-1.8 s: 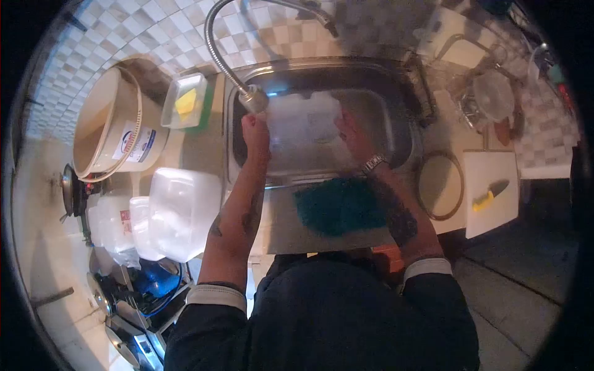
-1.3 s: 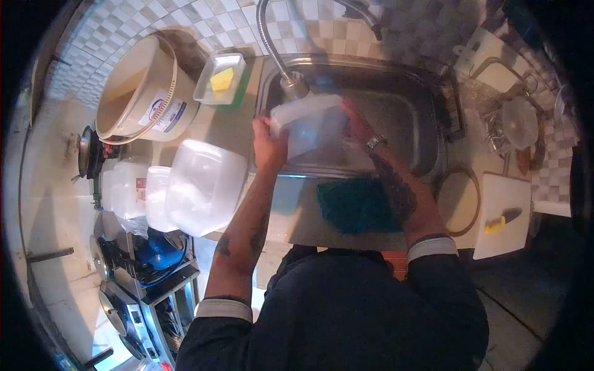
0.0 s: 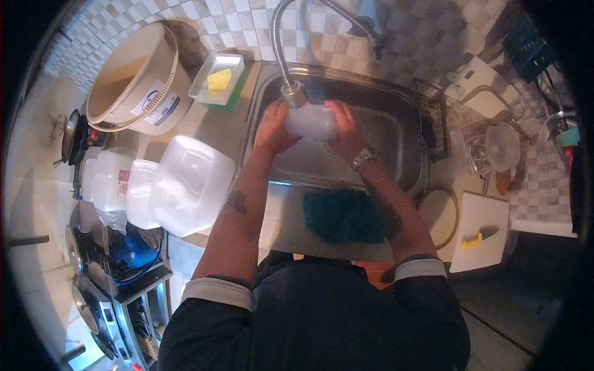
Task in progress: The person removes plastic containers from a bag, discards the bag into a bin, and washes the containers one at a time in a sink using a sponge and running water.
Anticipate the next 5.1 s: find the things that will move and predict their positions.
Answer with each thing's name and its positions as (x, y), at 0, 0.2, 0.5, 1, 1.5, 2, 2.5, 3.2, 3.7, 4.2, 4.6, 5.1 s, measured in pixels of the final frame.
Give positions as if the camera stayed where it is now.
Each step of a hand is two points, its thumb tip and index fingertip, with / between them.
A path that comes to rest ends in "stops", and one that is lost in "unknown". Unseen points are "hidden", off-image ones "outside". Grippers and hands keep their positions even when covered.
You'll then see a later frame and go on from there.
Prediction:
translucent plastic container: (311, 122) (315, 129) (319, 121) (305, 127) (278, 142) (293, 141) (297, 148) (291, 150) (305, 153) (300, 147) (305, 146) (327, 156)
clear plastic lid: hidden hidden hidden hidden hidden hidden hidden (404, 122) (370, 177) (364, 173) (367, 175) (342, 156)
left hand: (295, 127)/(292, 104) (289, 136)/(290, 110) (308, 128)/(308, 104) (282, 114)/(285, 113) (271, 164)/(240, 145) (285, 171)/(257, 144) (266, 150)/(261, 141) (254, 150)/(266, 144) (269, 154)/(275, 144) (269, 155)/(264, 140) (270, 151)/(265, 139) (289, 157)/(289, 147)
right hand: (333, 130)/(328, 103) (336, 141)/(336, 111) (331, 141)/(335, 107) (319, 154)/(321, 121) (308, 135)/(300, 127) (322, 125)/(322, 112) (333, 127)/(329, 114) (434, 147)/(434, 136) (402, 133)/(400, 131) (352, 128)/(355, 120) (358, 123)/(360, 116) (356, 108)/(358, 105)

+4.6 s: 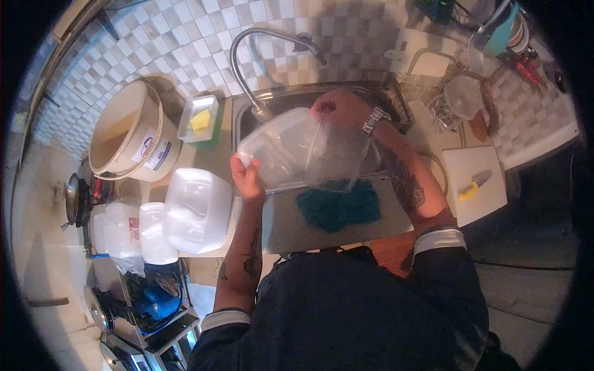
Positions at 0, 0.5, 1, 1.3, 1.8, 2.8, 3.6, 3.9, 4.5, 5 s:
translucent plastic container: (281, 148) (302, 153) (294, 141) (294, 141) (270, 142) (275, 129) (265, 147) (282, 128) (266, 147) (290, 154)
clear plastic lid: (338, 155) (316, 150) hidden hidden hidden hidden hidden hidden hidden hidden
left hand: (255, 159)/(249, 152) (271, 160)/(270, 154) (279, 137)/(273, 131) (283, 158)/(266, 135) (271, 162)/(245, 153) (249, 139)/(260, 135) (242, 162)/(254, 154) (258, 136)/(262, 131) (270, 179)/(238, 160) (275, 114)/(263, 104)
right hand: (316, 115)/(317, 110) (314, 107)/(316, 104) (308, 137)/(313, 122) (315, 153)/(317, 127) (297, 140)/(289, 113) (314, 102)/(309, 107) (277, 131)/(275, 109) (306, 119)/(303, 104) (285, 146)/(284, 119) (288, 151)/(279, 121)

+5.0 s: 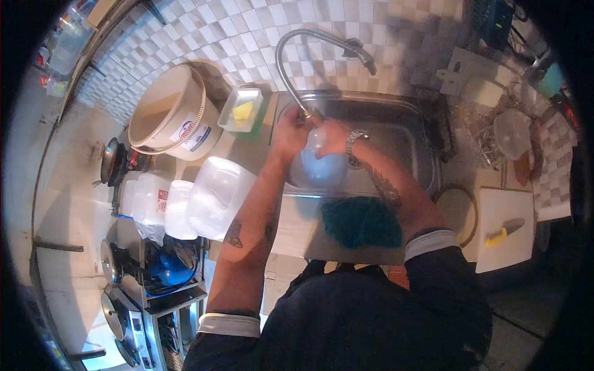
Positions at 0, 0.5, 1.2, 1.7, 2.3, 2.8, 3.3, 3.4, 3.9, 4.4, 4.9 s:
translucent plastic container: (323, 162) (342, 150) (349, 162) (377, 164) (359, 179) (352, 171) (381, 341) outside outside outside hidden
left hand: (313, 120)/(303, 108) (313, 134)/(293, 117) (344, 159)/(337, 145) (359, 145)/(352, 130) (329, 157)/(355, 165) (344, 151)/(361, 136) (327, 157)/(337, 155) (323, 168)/(331, 164) (376, 265)/(376, 260) (374, 270)/(373, 270) (356, 303)/(369, 289)
right hand: (321, 158)/(319, 126) (349, 145)/(357, 121) (376, 162)/(396, 155) (394, 160)/(409, 164) (359, 195)/(388, 173) (339, 245)/(329, 236) (349, 353)/(380, 367) outside outside outside outside

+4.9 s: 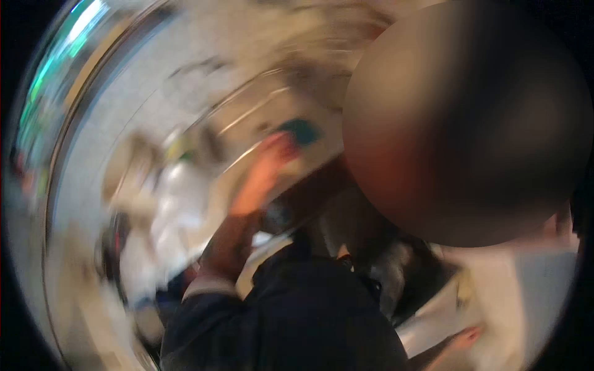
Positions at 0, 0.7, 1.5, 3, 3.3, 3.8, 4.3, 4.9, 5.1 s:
translucent white plastic container: (181, 190) (180, 199) (225, 139) (256, 127) (275, 108) (273, 107) (276, 97) (276, 104) (277, 109)
yellow sponge: (172, 150) (172, 150) (172, 150) (208, 129) (223, 121) (247, 110) (249, 103) (265, 125) (263, 122)
left hand: (281, 147)/(285, 136) (180, 241)/(186, 238) (192, 136)/(202, 147) (205, 138)/(203, 138) (245, 136)/(238, 132) (251, 112)/(251, 114) (256, 103)/(255, 103) (268, 126)/(266, 127) (281, 127)/(281, 126)
right hand: (478, 320)/(482, 317) (224, 179)/(225, 179) (233, 117)/(234, 128) (263, 112)/(263, 106) (264, 106)/(265, 82) (256, 108)/(257, 85) (255, 105)/(256, 85) (258, 105)/(257, 85) (261, 105)/(257, 85)

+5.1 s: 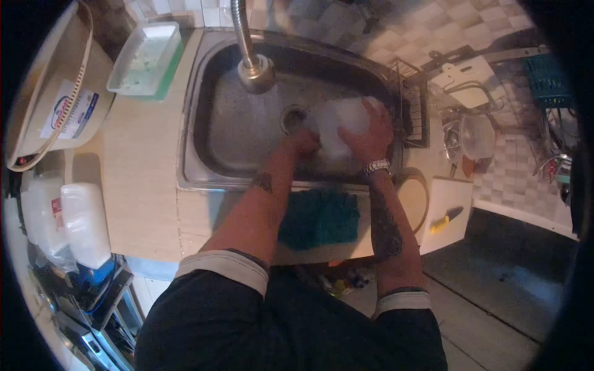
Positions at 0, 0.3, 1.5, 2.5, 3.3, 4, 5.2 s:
translucent white plastic container: (342, 132) (351, 127) (344, 140) (313, 111) (304, 115) (341, 120) (331, 130)
left hand: (319, 142)/(318, 135) (318, 124)/(316, 120) (313, 119)/(313, 116) (303, 101)/(308, 88) (273, 89)/(276, 89) (354, 135)/(364, 114) (330, 97)/(327, 92)
right hand: (341, 130)/(366, 100) (340, 131)/(367, 101) (333, 167)/(379, 122) (311, 151)/(340, 107) (310, 152)/(337, 109) (334, 157)/(372, 119) (333, 166)/(363, 115)

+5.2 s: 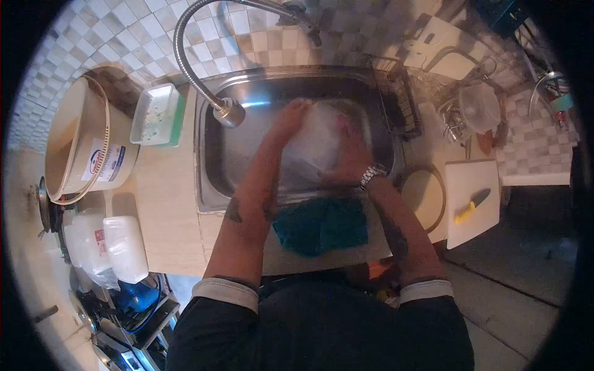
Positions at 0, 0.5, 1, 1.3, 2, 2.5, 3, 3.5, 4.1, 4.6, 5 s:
translucent white plastic container: (314, 141) (313, 137) (324, 150) (332, 147) (301, 159) (286, 152) (287, 142) (281, 135) (276, 136) (292, 115) (322, 120)
yellow sponge: hidden (286, 123) (275, 133) (268, 140) (254, 152) (269, 136) (286, 124) (266, 137) (245, 151) (264, 144) (295, 134)
left hand: (310, 113)/(309, 108) (290, 127)/(295, 122) (312, 147)/(309, 140) (314, 130)/(309, 125) (267, 146)/(259, 142) (266, 151)/(269, 141) (279, 138)/(285, 132) (302, 165)/(302, 161) (241, 143)/(243, 140) (271, 147)/(272, 142) (288, 134)/(293, 131)
right hand: (324, 173)/(340, 119) (309, 163)/(319, 112) (338, 172)/(346, 123) (342, 172)/(351, 126) (333, 143)/(324, 144) (314, 150)/(317, 138) (316, 141)/(317, 131) (324, 139)/(323, 134) (303, 152)/(302, 134) (299, 147)/(304, 140) (327, 141)/(353, 122)

